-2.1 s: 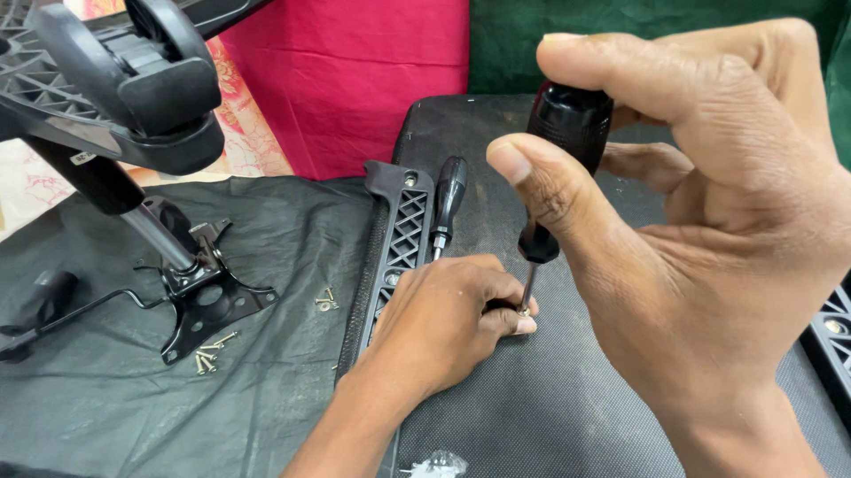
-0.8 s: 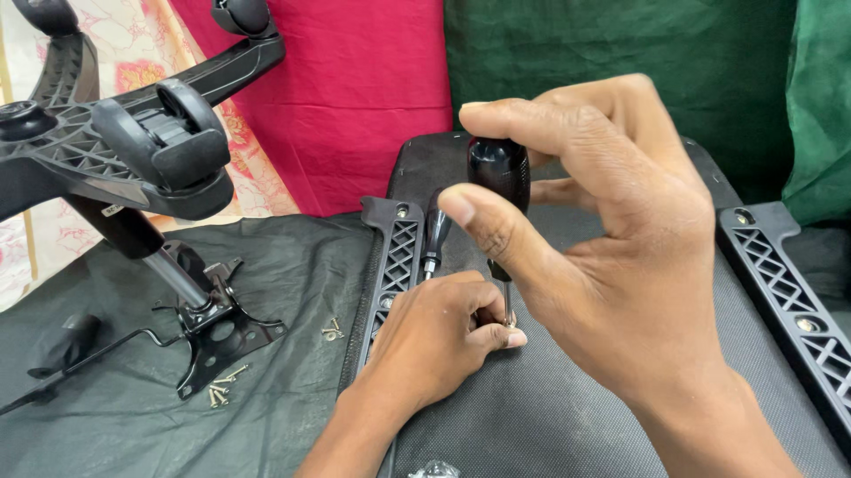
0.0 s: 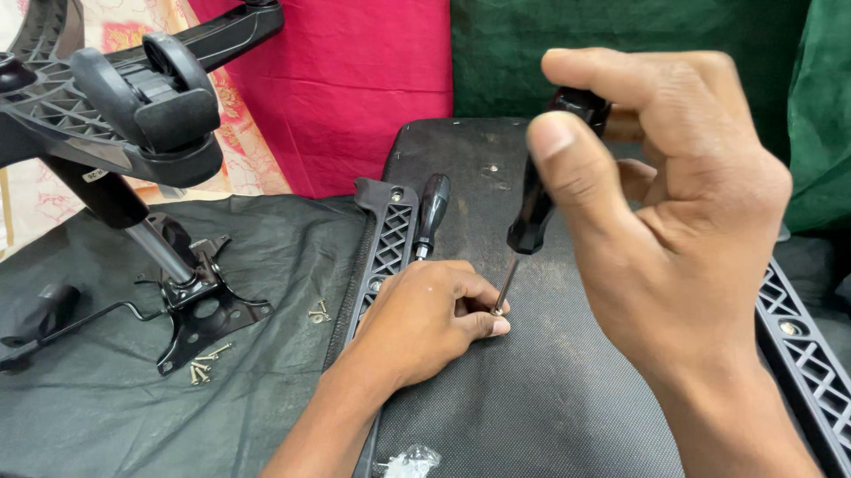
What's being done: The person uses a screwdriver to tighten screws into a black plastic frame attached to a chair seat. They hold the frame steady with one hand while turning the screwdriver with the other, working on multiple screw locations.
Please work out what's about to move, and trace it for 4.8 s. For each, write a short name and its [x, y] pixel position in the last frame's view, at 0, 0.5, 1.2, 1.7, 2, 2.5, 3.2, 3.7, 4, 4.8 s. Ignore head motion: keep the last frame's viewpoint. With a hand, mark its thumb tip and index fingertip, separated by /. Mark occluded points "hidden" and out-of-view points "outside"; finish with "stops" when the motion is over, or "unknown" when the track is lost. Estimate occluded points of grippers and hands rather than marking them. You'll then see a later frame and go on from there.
black-handled screwdriver: [539, 206] [535, 190] [725, 209] [766, 257] [752, 261] [730, 261] [720, 251] [740, 251] [739, 243] [743, 257]
silver screw: [496, 313] [494, 307] [546, 279] hidden hidden hidden hidden hidden hidden hidden
left hand: [507, 330]/[497, 310] [505, 321]/[488, 305] [554, 285]/[536, 284] [590, 331]/[569, 276] [627, 356]/[608, 311] [633, 365]/[619, 307] [610, 346]/[602, 285] [582, 331]/[581, 283] [556, 325]/[575, 294] [545, 326]/[568, 287]
right hand: [545, 128]/[565, 69] [523, 143]/[577, 34] [720, 165]/[844, 86] [766, 220]/outside [754, 228]/outside [728, 215]/[818, 164] [742, 203]/[793, 137] [763, 201]/[829, 152] [763, 187]/[837, 137] [737, 190]/[814, 137]

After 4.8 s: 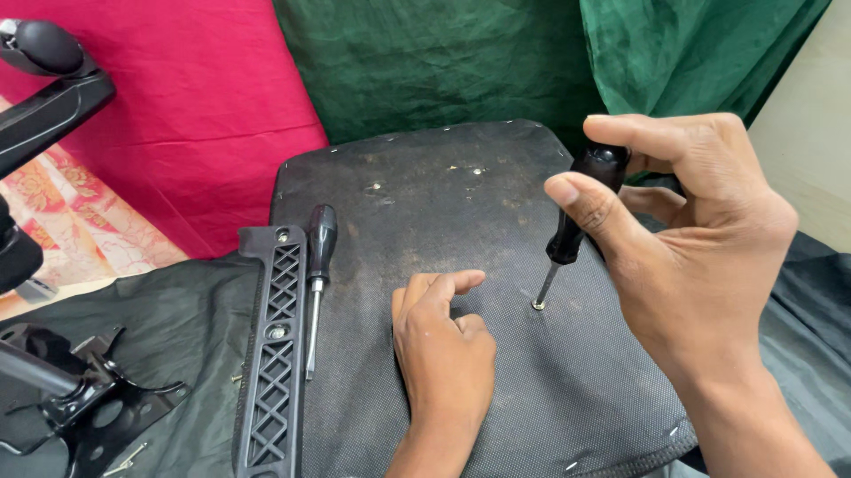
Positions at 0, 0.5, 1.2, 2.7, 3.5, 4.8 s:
black-handled screwdriver: [576, 223] [580, 220] [566, 218] [570, 202] [607, 192] [576, 202]
silver screw: [537, 305] [542, 307] [540, 308] [556, 304] [562, 295] [554, 297]
left hand: [466, 324]/[476, 281] [485, 315]/[479, 274] [489, 312]/[483, 280] [539, 317]/[512, 280] [518, 302]/[502, 275] [572, 305]/[547, 299]
right hand: [555, 167]/[591, 112] [566, 170]/[609, 112] [574, 158]/[592, 112] [565, 159]/[562, 115] [611, 132]/[623, 88] [577, 148]/[596, 93]

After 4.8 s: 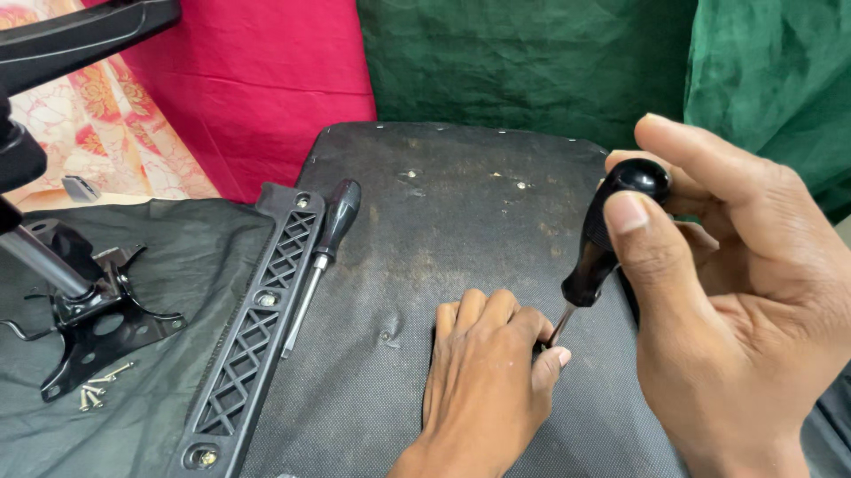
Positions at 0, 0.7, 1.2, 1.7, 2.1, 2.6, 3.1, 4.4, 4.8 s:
black-handled screwdriver: [596, 259] [584, 257] [594, 279] [602, 296] [603, 295] [603, 299] [603, 290] [610, 297] [622, 285]
silver screw: [548, 348] [540, 346] [541, 360] [544, 378] [541, 380] [541, 380] hidden [549, 379] [573, 380]
left hand: [569, 358]/[545, 343] [526, 354]/[501, 335] [457, 300]/[468, 279] [434, 295]/[434, 260] [432, 296]/[439, 276] [555, 377]/[538, 314] [552, 362]/[546, 348] stops
right hand: [614, 199]/[654, 141] [577, 209]/[615, 157] [606, 229]/[648, 175] [612, 230]/[662, 180] [616, 230]/[662, 181] [603, 224]/[652, 176] [611, 219]/[669, 161] [625, 222]/[673, 177] [641, 205]/[666, 178]

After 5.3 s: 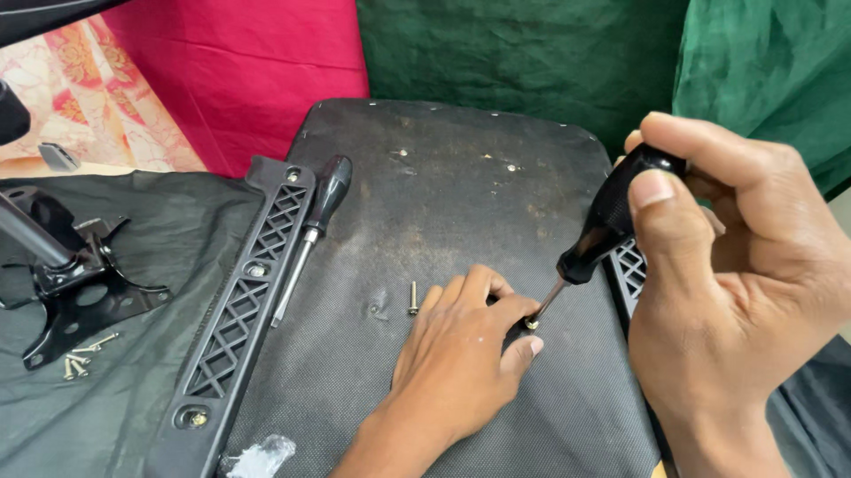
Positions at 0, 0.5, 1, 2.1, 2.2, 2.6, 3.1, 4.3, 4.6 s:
black-handled screwdriver: [596, 239] [586, 242] [578, 241] [560, 226] [557, 225] [571, 231] [567, 242] [573, 224] [572, 230]
silver screw: [531, 324] [510, 316] [515, 317] [515, 302] [513, 304] [510, 305] [503, 310] [509, 311] [511, 311]
left hand: [536, 350]/[532, 310] [536, 342]/[522, 314] [536, 346]/[520, 315] [538, 352]/[527, 313] [540, 351]/[528, 316] [537, 353]/[520, 318] [533, 355]/[515, 282] [532, 357]/[524, 314] [535, 357]/[528, 312]
right hand: [638, 175]/[654, 144] [631, 182]/[651, 159] [625, 187]/[635, 153] [564, 155]/[590, 144] [558, 167]/[591, 142] [597, 160]/[615, 147] [583, 172]/[624, 149] [618, 161]/[629, 120] [607, 160]/[631, 127]

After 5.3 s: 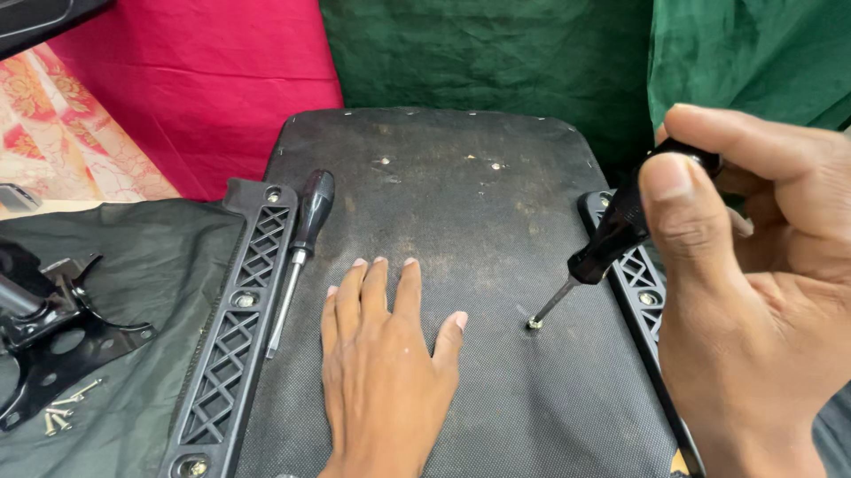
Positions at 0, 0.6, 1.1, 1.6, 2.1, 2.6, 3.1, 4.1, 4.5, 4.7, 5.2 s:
black-handled screwdriver: [614, 239] [595, 242] [596, 247] [600, 242] [591, 233] [595, 238] [593, 234] [606, 242] [611, 240] [609, 251] [615, 252]
silver screw: [533, 324] [532, 334] [533, 342] [534, 340] [535, 340] stops
left hand: [458, 315]/[403, 260] [483, 324]/[416, 253] [486, 320]/[417, 247] [487, 320]/[420, 247] stops
right hand: [659, 174]/[687, 141] [612, 180]/[656, 139] [613, 176]/[659, 139] [626, 180]/[662, 138] [609, 155]/[645, 105] [628, 161]/[658, 110] [638, 158]/[653, 114] [660, 164]/[667, 139] [681, 184]/[684, 141] [638, 203]/[680, 163] [653, 208]/[699, 168]

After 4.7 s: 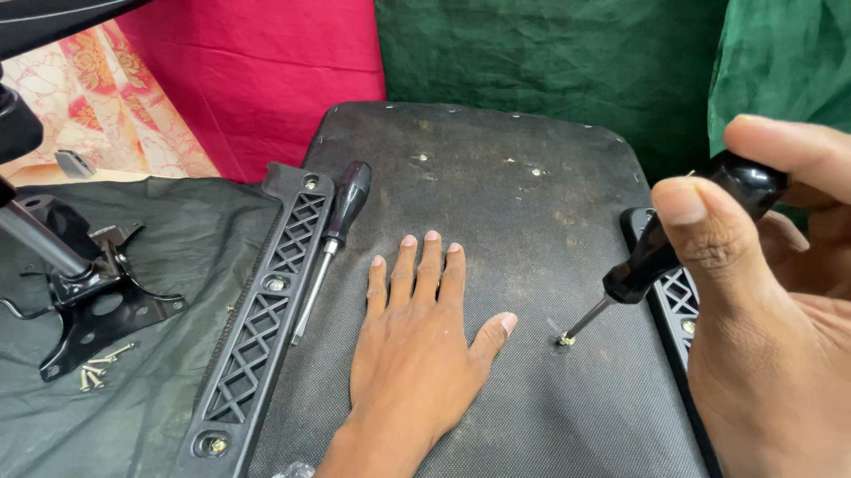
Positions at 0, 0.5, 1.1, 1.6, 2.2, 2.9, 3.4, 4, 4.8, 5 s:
black-handled screwdriver: [652, 258] [659, 260] [666, 249] [669, 253] [660, 251] [674, 259] [672, 252] [659, 256] [665, 257] [671, 253]
right hand: [691, 208]/[741, 169] [710, 214]/[763, 175] [740, 187]/[772, 133] [754, 175]/[773, 129] [723, 171]/[743, 135] [716, 186]/[765, 154] [717, 185]/[773, 155] [708, 182]/[741, 148] [737, 183]/[744, 153] [719, 191]/[759, 142]

